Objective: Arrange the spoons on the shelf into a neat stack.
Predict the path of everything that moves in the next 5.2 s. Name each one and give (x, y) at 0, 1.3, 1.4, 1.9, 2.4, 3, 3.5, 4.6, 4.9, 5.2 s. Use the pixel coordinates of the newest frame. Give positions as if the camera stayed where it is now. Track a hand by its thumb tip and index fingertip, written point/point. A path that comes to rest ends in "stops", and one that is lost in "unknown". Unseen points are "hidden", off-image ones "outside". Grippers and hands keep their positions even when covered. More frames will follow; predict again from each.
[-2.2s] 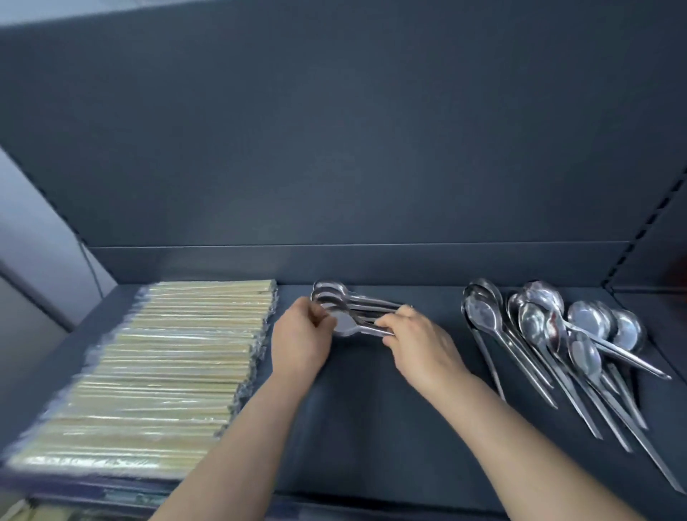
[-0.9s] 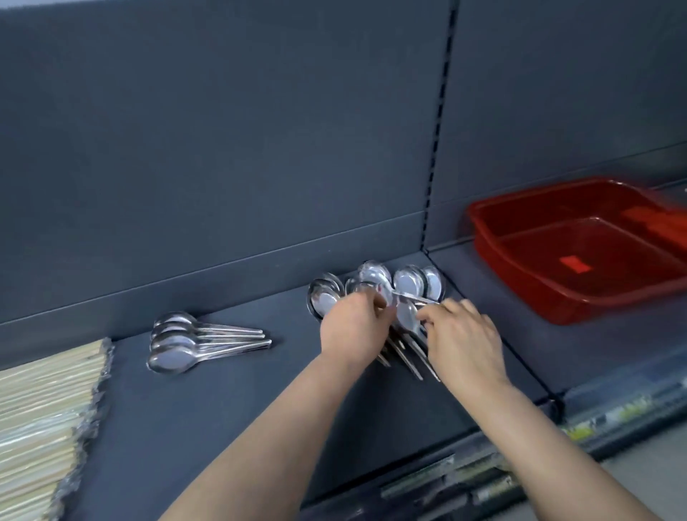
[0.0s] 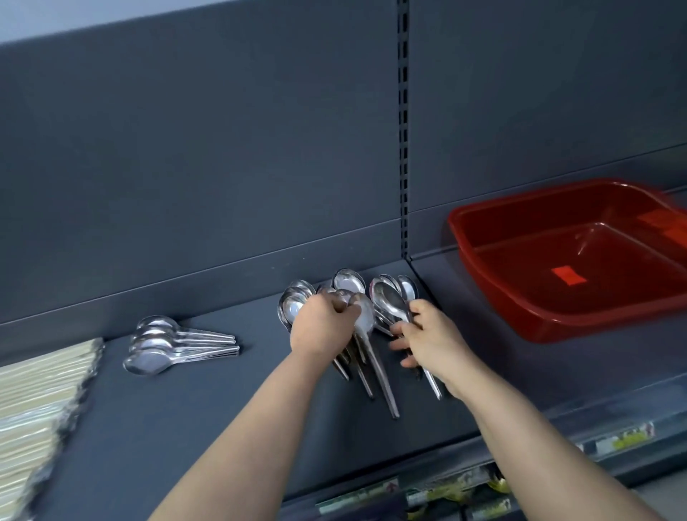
bunch of steel spoons: (406, 325) (300, 330) (268, 331) (168, 368) stops
bunch of steel spoons: (294, 306) (294, 306) (294, 306) (294, 306) (294, 306) (295, 330) (317, 330) (363, 305) (362, 304) (337, 317)
left hand: (352, 306)/(337, 327) (283, 304)/(265, 304) (259, 316)/(248, 326) (130, 369)/(117, 376) (133, 354)/(133, 349) (284, 306)/(263, 301) (300, 294)/(301, 297) (291, 286)/(274, 284) (302, 293)/(300, 305) (308, 283)/(303, 295)
right hand: (407, 324)/(399, 304) (291, 334)/(283, 336) (276, 341)/(260, 345) (200, 387)/(185, 381) (223, 383)/(197, 373) (340, 336)/(325, 323) (316, 314)/(314, 322) (360, 298)/(355, 303) (360, 300)/(353, 305) (335, 298)/(326, 303)

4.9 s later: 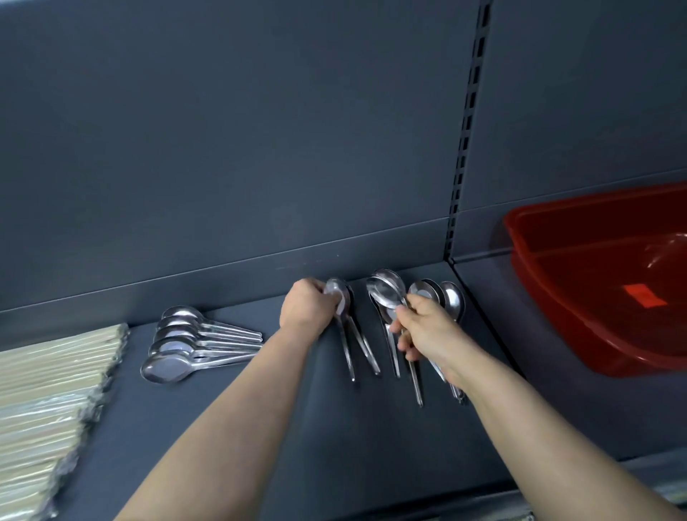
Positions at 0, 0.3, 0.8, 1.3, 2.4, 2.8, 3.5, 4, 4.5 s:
bunch of steel spoons: (404, 314) (375, 326) (296, 350) (181, 378) (192, 378) stops
bunch of steel spoons: hidden hidden (419, 324) (419, 324) (419, 324) (432, 311) (452, 312) (444, 324) (394, 324)
left hand: (335, 293)/(333, 307) (344, 285)/(339, 299) (271, 322)/(259, 331) (151, 378)/(132, 390) (371, 325)/(349, 305) (393, 296)/(365, 283) (385, 270)/(360, 272) (387, 291)/(375, 305) (374, 280)/(353, 279)
right hand: (400, 308)/(393, 313) (374, 305)/(363, 310) (294, 360)/(279, 360) (219, 382)/(207, 376) (416, 349)/(404, 329) (427, 328)/(425, 314) (457, 317)/(441, 295) (457, 315)/(441, 292) (385, 317)/(372, 315)

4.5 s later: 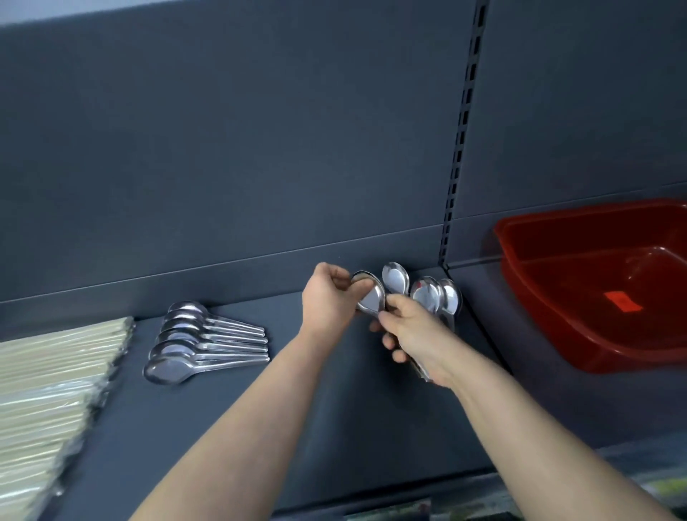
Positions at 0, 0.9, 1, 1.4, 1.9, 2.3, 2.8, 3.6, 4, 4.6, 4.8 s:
bunch of steel spoons: (389, 320) (187, 376) (187, 374) (234, 374) (190, 379) (190, 379) (190, 379) (190, 379) (190, 379) hidden hidden
bunch of steel spoons: (442, 306) (442, 306) (442, 306) (442, 306) (442, 306) (435, 322) (451, 310) (448, 310) (402, 322) (203, 375) (181, 389)
left hand: (371, 279)/(351, 277) (150, 376)/(128, 379) (149, 372)/(124, 370) (212, 350)/(214, 347) (395, 319)/(384, 307) (423, 282)/(419, 272) (436, 266)/(423, 273) (419, 304)/(408, 301) (377, 297)/(365, 290) (180, 373)/(157, 385) (164, 384)/(131, 390)
right hand: (380, 313)/(368, 310) (219, 378)/(199, 362) (223, 381)/(202, 369) (274, 391)/(250, 378) (437, 334)/(446, 311) (442, 320)/(458, 287) (441, 305)/(438, 297) (439, 311)/(431, 308) (389, 314)/(376, 312) (218, 384)/(214, 376) (204, 386)/(202, 382)

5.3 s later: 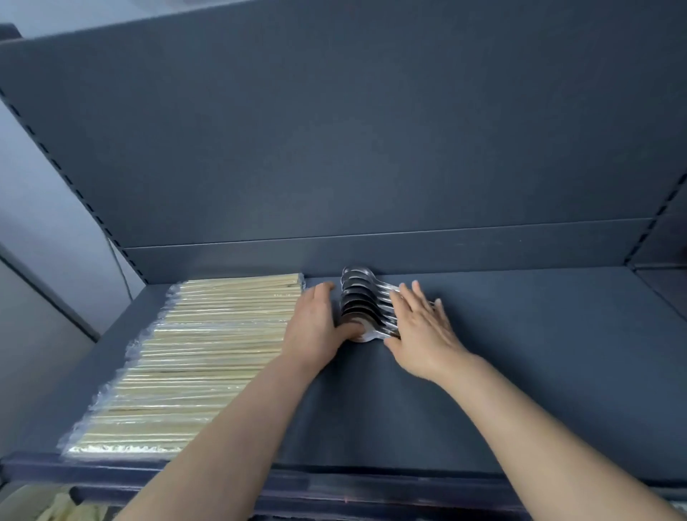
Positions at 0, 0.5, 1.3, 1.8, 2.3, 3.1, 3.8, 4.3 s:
stack of steel spoons: (374, 306) (372, 301) (491, 332) (559, 361) (561, 363) (550, 344) (557, 346) (564, 351)
left hand: (361, 325)/(331, 285) (367, 335)/(348, 266) (499, 348)/(478, 331) (569, 377)/(542, 353) (569, 381)/(531, 320) (568, 362)/(520, 299) (574, 366)/(528, 305) (586, 381)/(539, 315)
right hand: (385, 331)/(394, 283) (373, 322)/(385, 275) (506, 337)/(501, 318) (604, 379)/(584, 330) (608, 384)/(596, 330) (584, 363)/(568, 315) (584, 369)/(573, 317) (595, 380)/(581, 325)

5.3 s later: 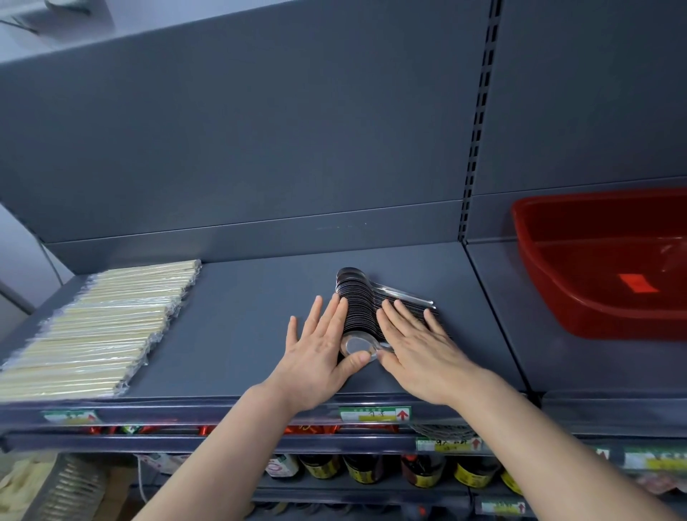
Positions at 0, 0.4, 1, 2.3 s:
stack of steel spoons: (374, 315) (374, 319) (379, 332) (381, 332)
left hand: (368, 350)/(344, 296) (369, 362)/(344, 304) (371, 387)/(346, 323) (356, 324)/(347, 293)
right hand: (377, 345)/(378, 302) (380, 354)/(379, 310) (379, 375)/(381, 329) (401, 341)/(401, 309)

